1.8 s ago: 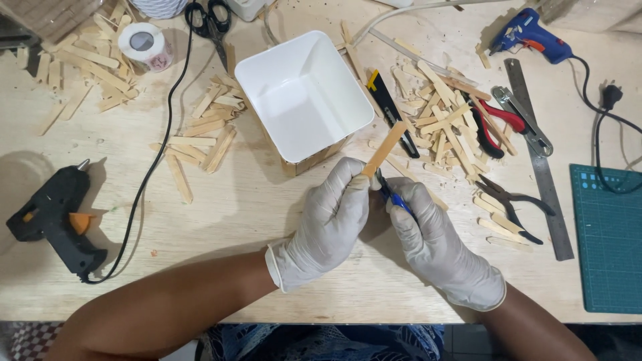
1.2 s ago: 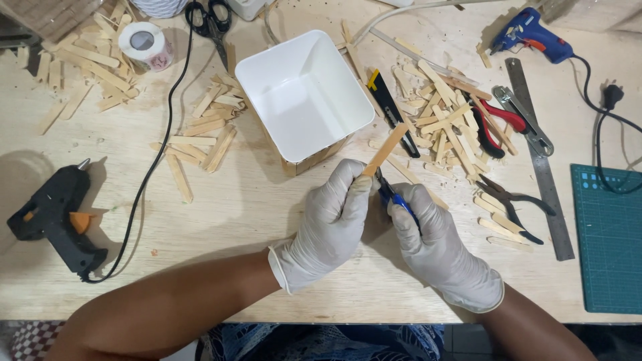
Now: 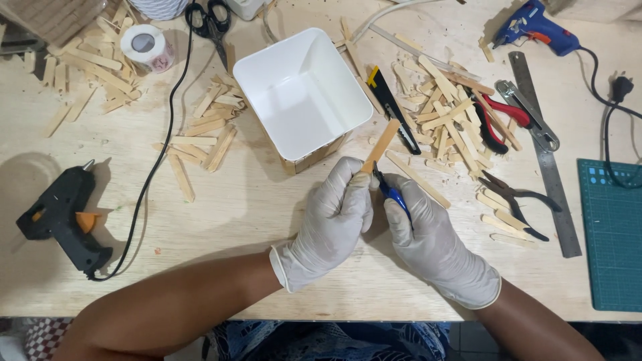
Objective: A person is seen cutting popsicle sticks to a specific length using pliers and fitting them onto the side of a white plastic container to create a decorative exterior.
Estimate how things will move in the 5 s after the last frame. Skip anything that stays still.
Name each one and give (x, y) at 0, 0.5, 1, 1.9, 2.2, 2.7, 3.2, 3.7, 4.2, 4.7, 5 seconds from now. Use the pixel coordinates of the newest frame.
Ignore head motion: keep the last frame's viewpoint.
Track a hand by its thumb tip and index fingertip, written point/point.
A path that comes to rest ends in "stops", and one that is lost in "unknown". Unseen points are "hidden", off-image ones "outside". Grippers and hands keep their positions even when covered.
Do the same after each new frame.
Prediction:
blue-handled cutting pliers: (390, 193) (392, 194) (396, 198) (396, 197) (431, 170) (423, 175) (404, 189) (396, 198) (401, 199) (400, 200) (404, 208)
wooden popsicle stick: (380, 147) (384, 149) (390, 157) (366, 125) (395, 150) (387, 147) (377, 145) (381, 154) (384, 156) (384, 160) (394, 171)
left hand: (358, 176)/(371, 186) (362, 177)/(371, 179) (371, 185)/(375, 187) (344, 157)/(356, 171) (363, 168)/(376, 180) (361, 170)/(371, 176) (359, 169)/(369, 176) (368, 183)/(367, 190) (369, 182)/(371, 195) (375, 185)/(376, 199) (377, 196)/(376, 211)
right hand: (388, 199)/(386, 176) (390, 202)/(380, 175) (391, 203)/(387, 193) (390, 199)/(405, 191) (424, 179)/(416, 169) (407, 187)/(413, 181) (400, 204)/(402, 199) (400, 210)/(405, 201) (391, 200)/(387, 184) (398, 203)/(393, 190) (402, 211)/(395, 203)

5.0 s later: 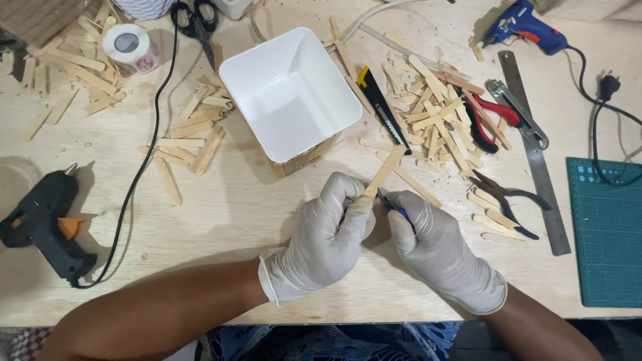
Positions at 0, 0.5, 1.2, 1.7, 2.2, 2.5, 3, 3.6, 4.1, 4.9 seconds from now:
blue-handled cutting pliers: (395, 209) (390, 204) (405, 218) (394, 205) (391, 202) (389, 205) (392, 204) (393, 205) (392, 204) (399, 213)
wooden popsicle stick: (384, 171) (386, 164) (402, 207) (385, 165) (375, 153) (377, 157) (381, 161) (381, 161) (383, 163) (394, 180)
left hand: (367, 197)/(366, 212) (362, 189)/(359, 200) (376, 213)/(372, 229) (353, 184)/(354, 198) (345, 174)/(348, 183) (358, 182)/(357, 197) (364, 184)/(361, 201) (365, 186)/(361, 203) (366, 188)/(361, 204) (364, 198)/(363, 217)
right hand: (393, 212)/(386, 204) (377, 210)/(374, 193) (379, 224)/(394, 217) (371, 208)/(385, 193) (377, 208)/(387, 199) (372, 210)/(380, 200) (381, 209)/(383, 200) (386, 208)/(397, 199) (378, 201)/(381, 188) (383, 208)/(389, 204)

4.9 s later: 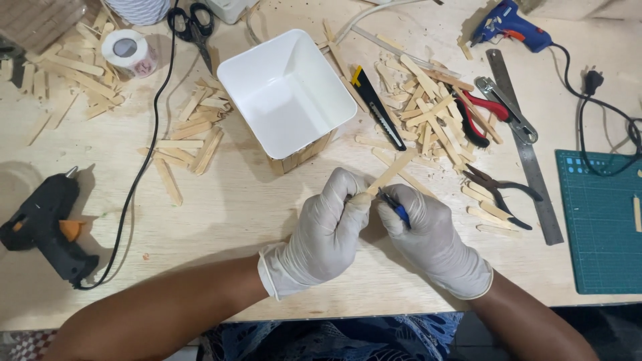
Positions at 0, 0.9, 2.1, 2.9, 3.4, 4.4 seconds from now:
blue-handled cutting pliers: (396, 208) (381, 193) (388, 180) (403, 181) stops
wooden popsicle stick: (390, 172) (365, 177) (374, 145) (397, 166) (394, 195) (401, 201)
left hand: (362, 190)/(362, 209) (394, 201)/(385, 189) (357, 164)/(359, 173) (378, 182)/(378, 180) (384, 203)/(387, 196) (388, 206)/(397, 189)
right hand: (381, 203)/(386, 200) (372, 195)/(381, 197) (390, 197)/(388, 169) (438, 153)/(412, 136) (392, 185)/(393, 186) (398, 190)/(395, 191)

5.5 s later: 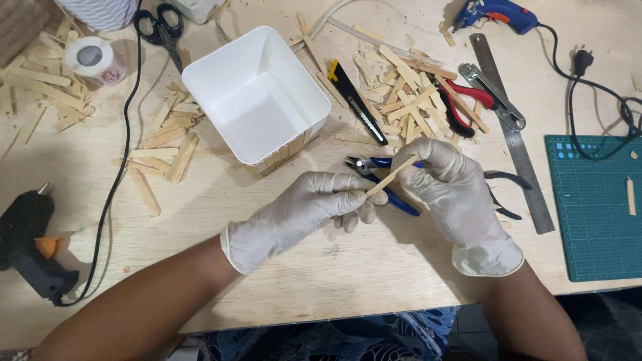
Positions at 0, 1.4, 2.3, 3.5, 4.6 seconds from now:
blue-handled cutting pliers: (384, 178) (385, 155) (362, 168) (364, 180) (371, 187)
wooden popsicle stick: (390, 176) (336, 128) (335, 129) (343, 140) (353, 149)
left hand: (367, 193)/(382, 191) (325, 160)/(333, 163) (329, 163)/(332, 165) (331, 179)/(331, 183) (334, 179)/(339, 182)
right hand: (390, 170)/(393, 166) (404, 159)/(380, 158) (372, 180)/(364, 159) (374, 184)/(358, 187) (370, 194)/(362, 189)

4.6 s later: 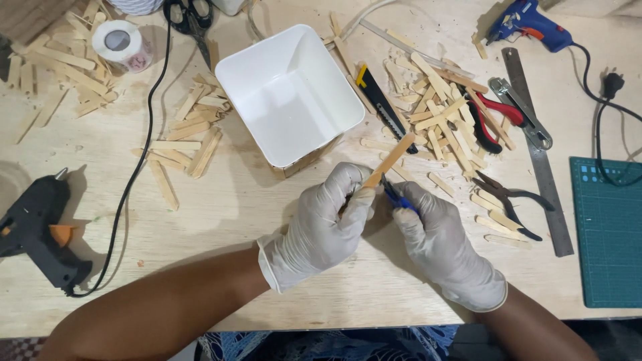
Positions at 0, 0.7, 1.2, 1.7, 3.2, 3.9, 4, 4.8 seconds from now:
blue-handled cutting pliers: (397, 199) (393, 206) (390, 199) (395, 202) (401, 203) (425, 196) (406, 194) (399, 208)
wooden popsicle stick: (388, 161) (389, 166) (387, 158) (384, 166) (372, 142) (381, 151) (383, 152) (411, 198)
left hand: (366, 190)/(371, 194) (372, 199)/(382, 213) (362, 189)/(366, 193) (371, 188)/(373, 180) (351, 177)/(362, 186) (356, 178)/(363, 196) (356, 179)/(354, 199) (388, 209)/(387, 213)
right hand: (396, 206)/(386, 199) (393, 202)/(390, 241) (391, 207)/(370, 194) (390, 209)/(387, 187) (395, 208)/(408, 193) (407, 195)/(405, 179) (382, 204)/(395, 177) (395, 190)/(396, 183)

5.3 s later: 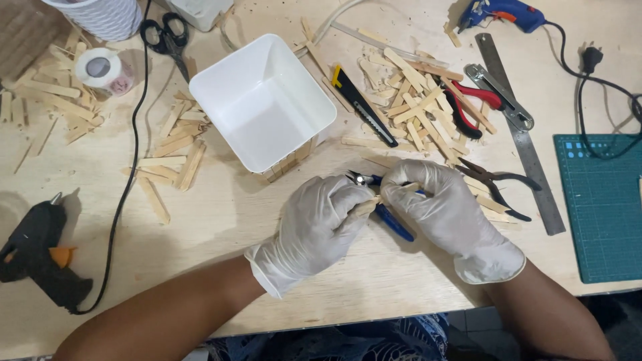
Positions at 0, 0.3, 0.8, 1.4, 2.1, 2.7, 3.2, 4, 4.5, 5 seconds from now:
blue-handled cutting pliers: (383, 198) (383, 198) (383, 198) (383, 198) (383, 198) (383, 198) (403, 172) (369, 189) (374, 190) (375, 189)
wooden popsicle stick: (389, 195) (390, 196) (387, 194) (380, 189) (378, 186) (349, 154) (343, 158) (333, 151) (342, 156) (344, 155)
left hand: (370, 206)/(369, 198) (369, 207)/(369, 202) (360, 204)/(360, 203) (365, 195)/(360, 199) (360, 192)/(362, 194) (328, 175)/(343, 181) (322, 184)/(337, 185) (319, 182)/(330, 187) (329, 184)/(335, 191) (330, 185)/(336, 194)
right hand: (378, 186)/(377, 185) (376, 192)/(376, 185) (380, 189)/(380, 189) (375, 187)/(370, 182) (373, 180)/(376, 176) (364, 238)/(400, 174) (405, 195)/(408, 170) (372, 203)/(361, 173) (371, 207)/(366, 170) (375, 201)/(367, 174)

